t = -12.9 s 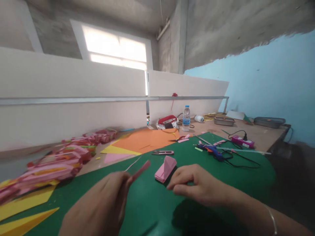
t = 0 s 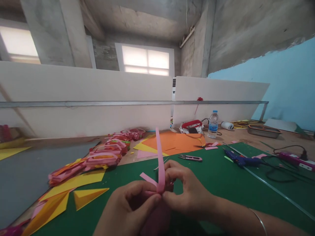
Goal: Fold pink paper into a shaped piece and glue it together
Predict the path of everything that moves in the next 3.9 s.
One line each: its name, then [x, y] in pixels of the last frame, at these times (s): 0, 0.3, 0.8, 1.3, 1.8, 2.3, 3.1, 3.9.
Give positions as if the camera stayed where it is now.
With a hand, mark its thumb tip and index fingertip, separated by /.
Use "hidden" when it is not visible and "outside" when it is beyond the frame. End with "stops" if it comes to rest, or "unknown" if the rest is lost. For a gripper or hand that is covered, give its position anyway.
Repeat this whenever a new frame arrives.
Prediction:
folded pink paper piece: [157, 215] [156, 217] [152, 217] [148, 219] [150, 203] [150, 166] [154, 169] [161, 191]
long pink paper strip: [160, 161] [157, 155] [209, 200] [154, 219] [153, 216] [156, 169] [157, 171] [121, 201]
left hand: [162, 190]/[161, 197] [162, 194]/[161, 195] [160, 189]/[159, 197] [158, 189]/[155, 191] [154, 182]/[152, 182] [149, 179]/[137, 158] [149, 182]/[140, 158] [151, 190]/[159, 176]
right hand: [166, 195]/[161, 197] [166, 192]/[162, 193] [161, 188]/[157, 193] [160, 186]/[155, 192] [156, 179]/[156, 181] [164, 154]/[167, 158] [165, 156]/[167, 158] [157, 177]/[160, 177]

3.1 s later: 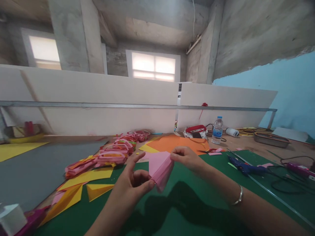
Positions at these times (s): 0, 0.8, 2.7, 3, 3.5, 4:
folded pink paper piece: [160, 168] [166, 190] [151, 232] [152, 229] [158, 226] [153, 228]
long pink paper strip: [162, 170] [131, 195] [164, 180] [164, 180] [169, 180] [166, 179]
blue hot glue gun: [245, 168] [245, 168] [243, 140] [217, 159] [237, 166] [233, 165]
left hand: [157, 179]/[147, 157] [158, 186]/[165, 175] [155, 200]/[165, 200] [157, 200]/[165, 202] [161, 201]/[165, 204] [158, 199]/[165, 204]
right hand: [171, 158]/[172, 159] [162, 177]/[165, 177] [238, 146]/[239, 151] [218, 169]/[216, 167] [214, 154]/[208, 150] [197, 167]/[196, 169]

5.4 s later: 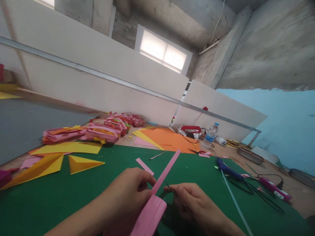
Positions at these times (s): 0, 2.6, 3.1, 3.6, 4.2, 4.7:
folded pink paper piece: [147, 218] [153, 215] [150, 224] [148, 228] stops
long pink paper strip: [166, 172] [159, 193] [159, 195] stops
blue hot glue gun: [227, 170] [224, 165] [209, 186] [197, 194] stops
pink thread snips: [170, 189] [187, 204] stops
left hand: [151, 193]/[157, 196] [156, 198]/[157, 208] [158, 199]/[160, 206] [154, 202]/[158, 210] [158, 201]/[159, 208] [159, 201]/[159, 210]
right hand: [175, 183]/[169, 205] [223, 165]/[224, 162] [216, 201]/[202, 202] [203, 215]/[199, 221] [200, 212]/[198, 221] [200, 215]/[198, 222]

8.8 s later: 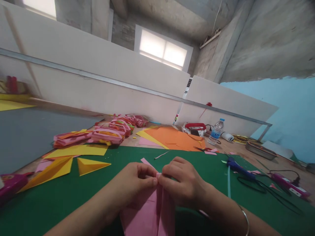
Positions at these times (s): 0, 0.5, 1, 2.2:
folded pink paper piece: [152, 211] [152, 207] [154, 210] [153, 184]
left hand: [162, 180]/[159, 183] [158, 175]/[159, 163] [160, 177]/[161, 158] [159, 172]/[157, 171]
right hand: [165, 180]/[163, 187] [159, 179]/[160, 178] [161, 180]/[162, 184] [162, 167]/[156, 169]

